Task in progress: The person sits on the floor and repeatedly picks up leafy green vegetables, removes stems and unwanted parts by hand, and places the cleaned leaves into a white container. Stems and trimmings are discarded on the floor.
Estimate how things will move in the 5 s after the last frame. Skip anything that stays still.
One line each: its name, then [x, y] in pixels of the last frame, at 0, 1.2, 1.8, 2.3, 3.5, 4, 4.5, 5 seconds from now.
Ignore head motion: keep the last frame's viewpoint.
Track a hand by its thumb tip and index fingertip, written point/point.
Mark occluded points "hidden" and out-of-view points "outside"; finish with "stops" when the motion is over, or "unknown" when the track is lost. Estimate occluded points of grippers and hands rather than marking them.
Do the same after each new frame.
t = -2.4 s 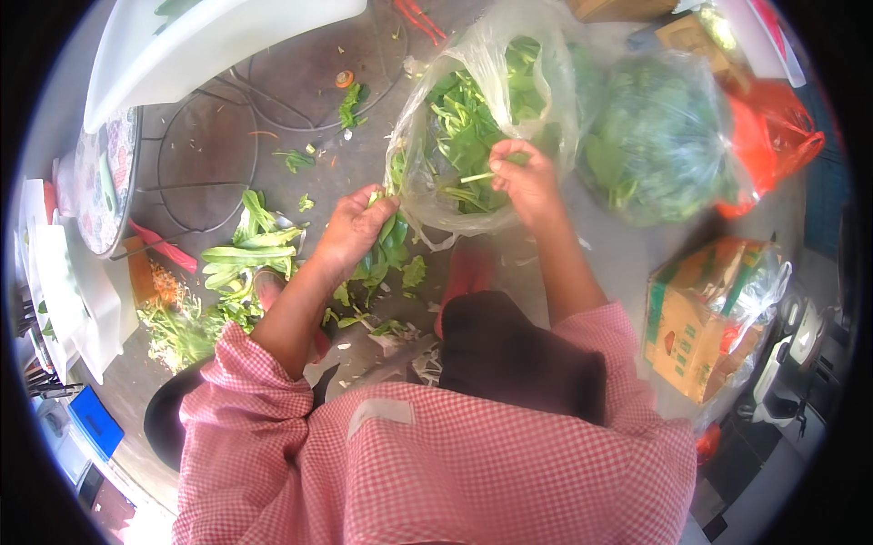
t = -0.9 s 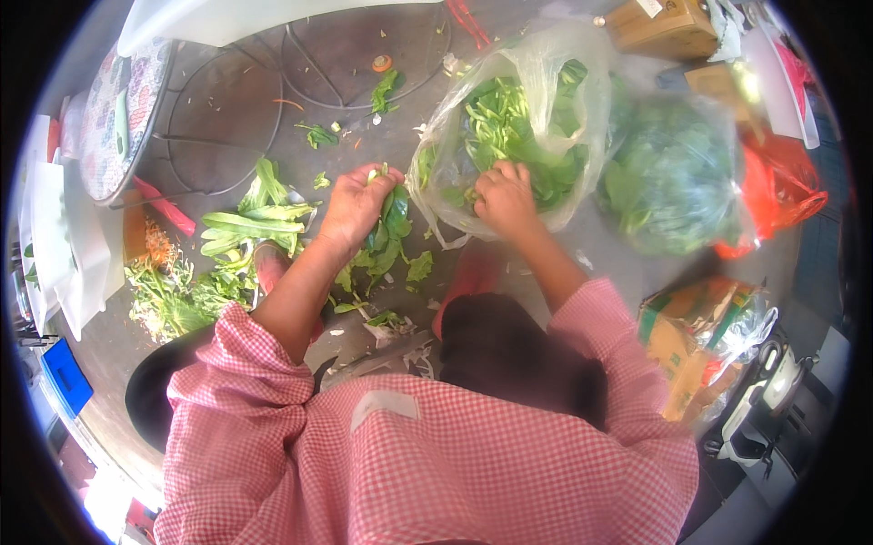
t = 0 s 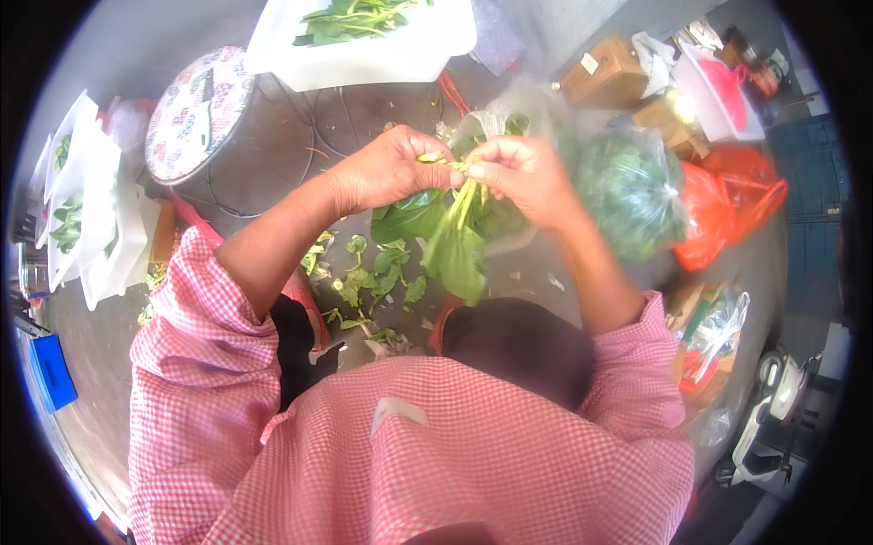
bunch of leafy greens: [426, 222] [367, 250] [381, 243] [376, 237] [370, 224] [378, 242] [338, 100] [385, 21]
left hand: [465, 178]/[456, 184] [397, 199]/[396, 197] [420, 195]/[417, 193] [416, 190]/[413, 180] [395, 176]/[397, 180] [420, 200]/[417, 199] [343, 56]/[338, 52] [411, 87]/[409, 51]
right hand: [472, 171]/[467, 168] [410, 176]/[411, 165] [420, 169]/[421, 160] [412, 141]/[431, 144] [422, 156]/[438, 157] [414, 174]/[431, 170] [439, 242]/[437, 230] [472, 177]/[469, 173]

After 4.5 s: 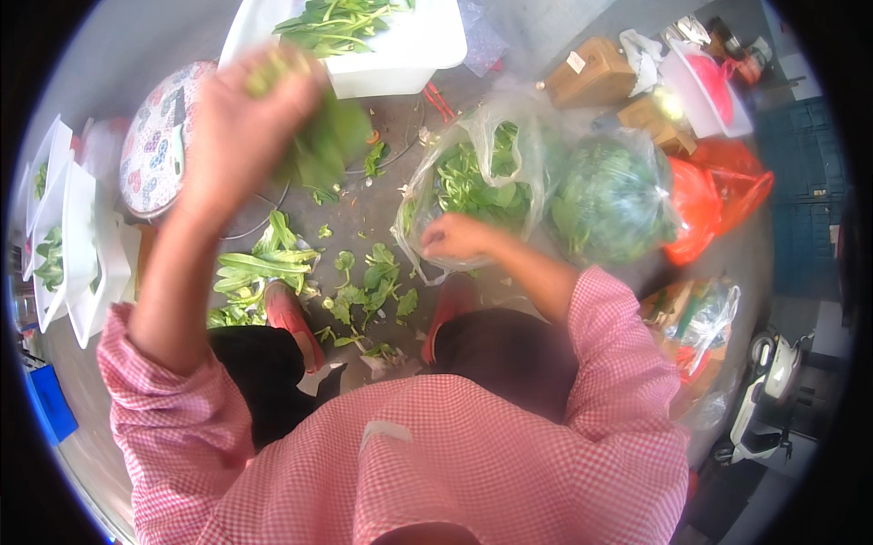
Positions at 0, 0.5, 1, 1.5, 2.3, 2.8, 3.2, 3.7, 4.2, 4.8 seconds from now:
bunch of leafy greens: [316, 129] [365, 33] [365, 33] [365, 33] hidden hidden hidden hidden hidden hidden
bunch of leafy greens: hidden hidden hidden [450, 218] [375, 266] [385, 288] [392, 286] [379, 282] [378, 280] [385, 275]
left hand: [319, 79]/[313, 72] [397, 110]/[393, 67] [401, 302]/[412, 267] [379, 242]/[381, 228] [390, 221]/[380, 222] [394, 229]/[386, 224] [408, 230]/[409, 231] [375, 256]/[368, 247] [404, 237]/[389, 216] [402, 226]/[407, 238]
right hand: [428, 256]/[424, 243] [455, 183]/[452, 178] [441, 223]/[435, 217] [457, 207]/[451, 183] [397, 212]/[400, 213] [392, 211]/[402, 219] [404, 202]/[407, 213] [394, 232]/[414, 235] [394, 204]/[416, 219] [409, 203]/[413, 213]

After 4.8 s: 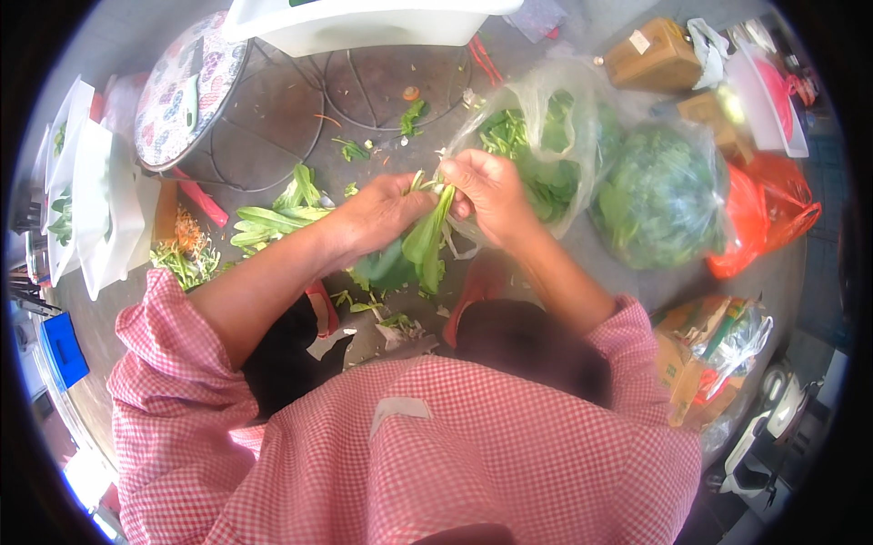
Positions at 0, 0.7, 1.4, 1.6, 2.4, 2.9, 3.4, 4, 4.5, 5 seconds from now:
bunch of leafy greens: [409, 248] [348, 267] [356, 258] [344, 255] [350, 241] [389, 210] [326, 226] [383, 181] [388, 186] [375, 204]
bunch of leafy greens: hidden hidden hidden hidden hidden [446, 206] [413, 235] [336, 240] [290, 385] [181, 437]
left hand: [434, 195]/[439, 208] [400, 262]/[386, 262] [413, 181]/[409, 217] [389, 178]/[385, 209] [395, 185]/[396, 177] [438, 158]/[439, 151] [363, 153]/[366, 153] [394, 106]/[396, 103] [394, 118]/[403, 109] [391, 171]/[394, 155]
right hand: [446, 168]/[449, 181] [415, 255]/[417, 252] [550, 130]/[556, 125] [532, 184]/[531, 174] [548, 178]/[554, 170] [488, 172]/[485, 160] [443, 225]/[419, 209] [438, 164]/[439, 112] [489, 125]/[482, 82] [423, 135]/[414, 111]

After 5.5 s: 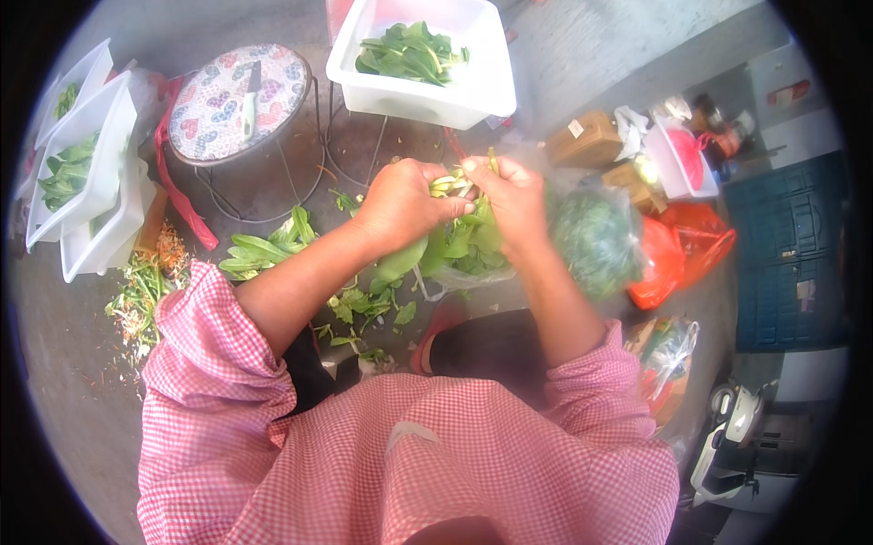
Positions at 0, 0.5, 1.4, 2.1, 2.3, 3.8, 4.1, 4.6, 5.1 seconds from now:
bunch of leafy greens: [406, 245] [377, 220] [376, 237] [439, 54] [428, 53] stops
bunch of leafy greens: [472, 229] [482, 228] [489, 236] [464, 238] [476, 218] [477, 232] [464, 220] [451, 218] [422, 227]
left hand: [467, 203]/[452, 197] [439, 185]/[428, 179] [427, 211]/[423, 209] [476, 21]/[455, 23] outside [436, 213]/[435, 207] [474, 210]/[476, 211] [450, 214]/[438, 221] [446, 221]/[439, 216]
right hand: [470, 167]/[465, 168] [484, 172]/[477, 177] [472, 186]/[474, 195] [442, 198]/[431, 194] [454, 162]/[433, 161] [463, 192]/[465, 202] [473, 175]/[464, 182] [468, 177]/[477, 189] [451, 196]/[468, 200]

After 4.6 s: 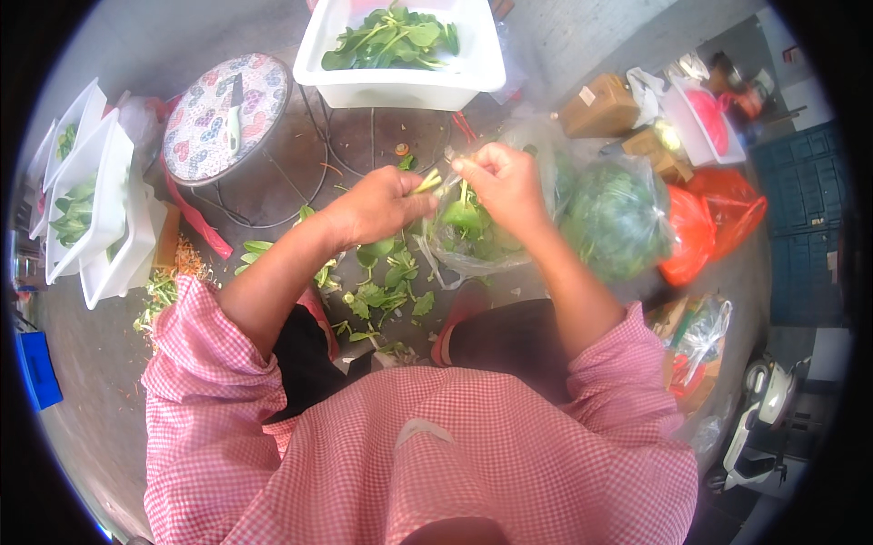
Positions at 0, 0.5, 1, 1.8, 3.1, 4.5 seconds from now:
bunch of leafy greens: [439, 211] [411, 223] [380, 35] [401, 61] stops
bunch of leafy greens: hidden hidden hidden [481, 229] [450, 269] [437, 259]
left hand: [438, 206]/[430, 214] [438, 212]/[433, 207] [393, 12]/outside [451, 218]/[445, 212] [449, 249]/[448, 244] [459, 253]/[456, 253]
right hand: [458, 163]/[471, 174] [442, 185]/[461, 188] [466, 260]/[454, 235] [477, 193]/[474, 194] [459, 235]/[466, 241] [467, 220]/[465, 232]

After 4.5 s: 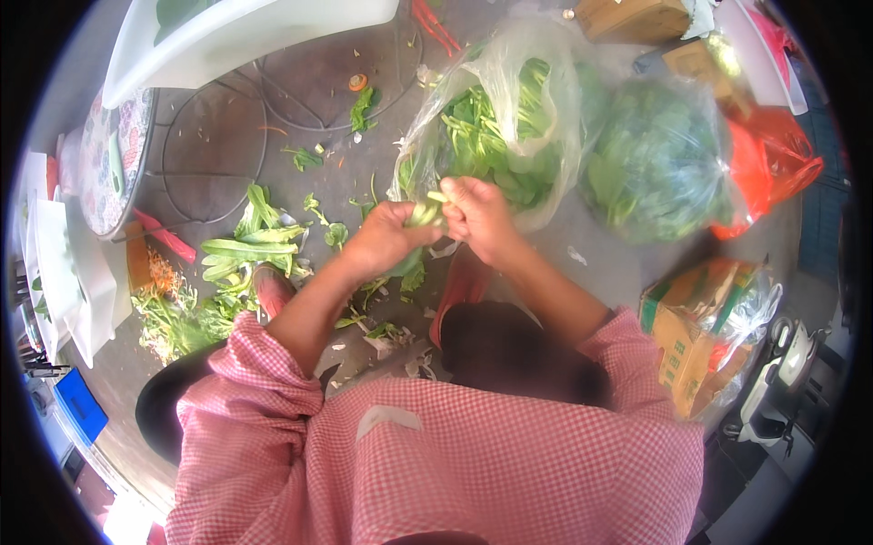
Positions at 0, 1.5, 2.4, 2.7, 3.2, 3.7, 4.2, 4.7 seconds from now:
bunch of leafy greens: [420, 229] [437, 221] [424, 222] [406, 231] outside [187, 8] stops
bunch of leafy greens: hidden hidden hidden hidden hidden [479, 194] [449, 231] [438, 208]
left hand: [441, 232]/[439, 229] [453, 199]/[452, 197] [446, 214]/[433, 208] [419, 218]/[421, 209] unknown
right hand: [448, 183]/[447, 200] [479, 164]/[464, 162] [451, 180]/[453, 189] [457, 187]/[457, 195] [484, 141]/[481, 136] [486, 165]/[484, 158] [467, 198]/[462, 200] [453, 190]/[458, 189]

